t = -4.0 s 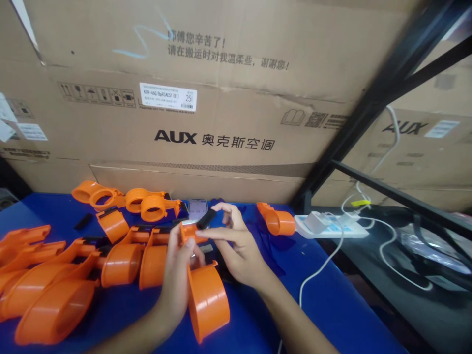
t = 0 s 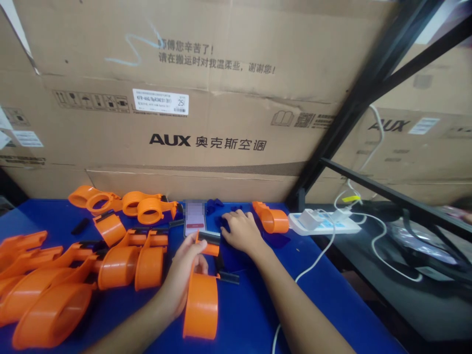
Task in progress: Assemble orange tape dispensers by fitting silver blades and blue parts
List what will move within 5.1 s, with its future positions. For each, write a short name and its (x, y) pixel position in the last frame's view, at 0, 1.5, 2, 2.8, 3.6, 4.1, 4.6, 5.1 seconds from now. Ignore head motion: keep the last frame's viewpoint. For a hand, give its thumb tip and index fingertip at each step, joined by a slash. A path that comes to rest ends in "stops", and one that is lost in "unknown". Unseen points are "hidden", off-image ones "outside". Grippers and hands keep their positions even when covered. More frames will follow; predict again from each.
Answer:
orange tape dispenser: (201, 293) (193, 279) (201, 279) (201, 280) (194, 281) stops
black blade cover: (209, 237) (188, 225) (187, 227) (185, 227) (193, 226) (195, 227) (196, 229) (198, 230)
small blue plastic cap: hidden (220, 215) (203, 224) (200, 224) (208, 234) (208, 235) (209, 236) (210, 239)
left hand: (208, 237)/(206, 238) (191, 227)/(190, 236) (198, 230)/(190, 223) (197, 230)/(192, 222) (202, 234)/(196, 218) (201, 233)/(198, 217) (203, 236)/(198, 218) (203, 237)/(199, 218)
right hand: (223, 226)/(223, 220) (215, 218)/(217, 211) (208, 230)/(207, 222) (209, 234)/(203, 229) (213, 241)/(214, 243) (210, 241)/(218, 248) (209, 242)/(221, 251) (213, 248)/(220, 253)

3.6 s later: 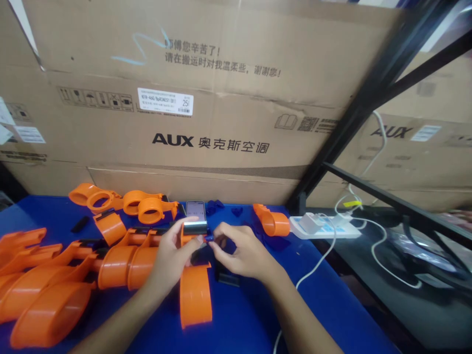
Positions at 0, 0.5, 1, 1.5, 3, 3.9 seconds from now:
orange tape dispenser: (195, 282) (194, 282) (194, 284) (195, 285) (201, 294) (204, 302)
small blue plastic cap: (209, 235) (210, 236) (211, 238) (211, 241) (204, 237) (214, 246)
left hand: (204, 235)/(197, 219) (203, 234)/(199, 218) (204, 238)/(200, 219) (204, 238)/(201, 219) (214, 239)/(214, 228) (216, 242)/(219, 248)
right hand: (214, 243)/(215, 245) (211, 243)/(220, 250) (210, 244)/(222, 253) (214, 250)/(222, 255) (206, 228)/(206, 226) (226, 243)/(223, 227)

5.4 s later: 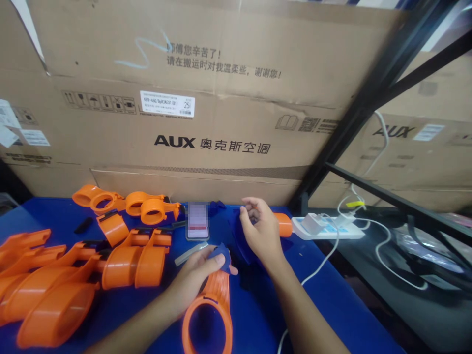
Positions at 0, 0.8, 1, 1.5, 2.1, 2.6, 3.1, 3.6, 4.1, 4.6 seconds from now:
orange tape dispenser: (210, 312) (199, 275) (200, 275) (213, 253) (209, 250) (205, 226) (204, 226) (216, 245) (205, 248) (207, 237)
black blade cover: hidden hidden hidden hidden hidden hidden hidden (198, 207) (185, 210) (192, 207)
small blue plastic cap: (221, 257) (189, 225) (189, 225) (186, 226) (189, 235) hidden hidden hidden hidden hidden
translucent blue plastic plate: (246, 228) (205, 220) (207, 227) (216, 228) (216, 232) (212, 237) (210, 237) (219, 216) (200, 227) (202, 222)
left hand: (224, 252)/(229, 254) (194, 222)/(205, 223) (193, 224)/(202, 222) (189, 225)/(189, 223) (193, 232)/(185, 210) (200, 230)/(187, 215) (198, 231)/(185, 219) (205, 241)/(201, 219) (193, 224)/(193, 219) (207, 234)/(197, 215)
right hand: (243, 206)/(243, 200) (215, 222)/(206, 210) (206, 236)/(199, 213) (214, 235)/(208, 218) (214, 245)/(206, 219) (215, 243)/(204, 222) (214, 243)/(204, 222) (227, 219)/(218, 228) (218, 221)/(204, 221) (211, 226)/(205, 217)

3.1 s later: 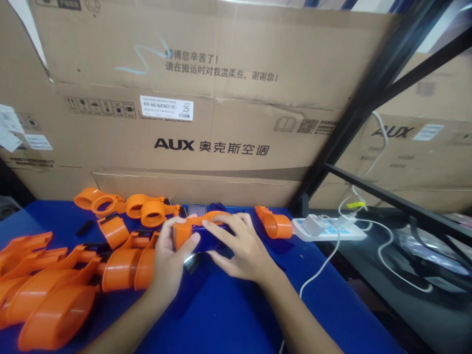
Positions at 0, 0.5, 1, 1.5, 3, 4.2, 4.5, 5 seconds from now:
orange tape dispenser: (203, 228) (215, 247) (205, 250) (206, 239) (193, 237) (224, 220) (278, 208) (273, 218)
orange tape dispenser: (275, 224) (275, 224) (275, 224) (275, 224) (222, 228) (226, 256) (226, 246) (222, 255)
black blade cover: hidden (197, 209) (185, 212) (191, 209) (197, 199) (213, 199) hidden hidden
translucent blue plastic plate: (209, 239) (218, 218) (199, 229) (201, 224) (201, 215) hidden hidden hidden
left hand: (197, 233)/(184, 221) (204, 243)/(200, 221) (193, 226)/(192, 221) (207, 236)/(197, 217) (176, 228)/(181, 213) (214, 246)/(206, 218) (234, 293)/(243, 263) (230, 288)/(237, 265)
right hand: (214, 245)/(203, 223) (226, 221)/(217, 230) (217, 223)/(203, 223) (210, 228)/(204, 218) (230, 223)/(226, 220) (235, 221)/(233, 203) (282, 203)/(287, 196) (287, 219)/(287, 208)

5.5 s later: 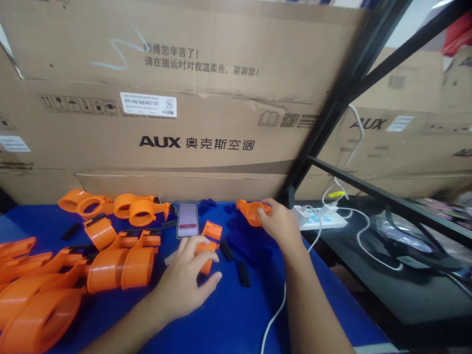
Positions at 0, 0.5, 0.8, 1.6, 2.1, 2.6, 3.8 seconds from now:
orange tape dispenser: (206, 250) (206, 254) (206, 256) (199, 250) (179, 260) (170, 251) (184, 269)
left hand: (213, 271)/(217, 260) (211, 269)/(213, 263) (205, 264)/(212, 261) (201, 270)/(194, 248) (181, 225)/(187, 236) (164, 218)/(174, 234) (182, 229)/(183, 231)
right hand: (262, 208)/(262, 204) (264, 206)/(267, 202) (260, 208)/(263, 205) (214, 208)/(206, 209) (205, 218)/(199, 231) (202, 248)/(198, 246) (215, 210)/(212, 213)

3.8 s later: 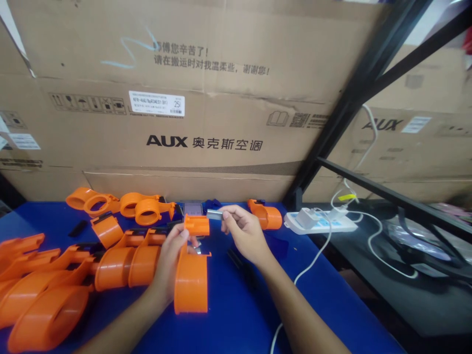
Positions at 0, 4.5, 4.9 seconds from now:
orange tape dispenser: (192, 270) (180, 268) (198, 277)
left hand: (190, 229)/(190, 231) (182, 223)/(181, 229) (193, 230)/(195, 228)
right hand: (224, 211)/(219, 214) (213, 229)/(210, 224) (210, 228)/(205, 217)

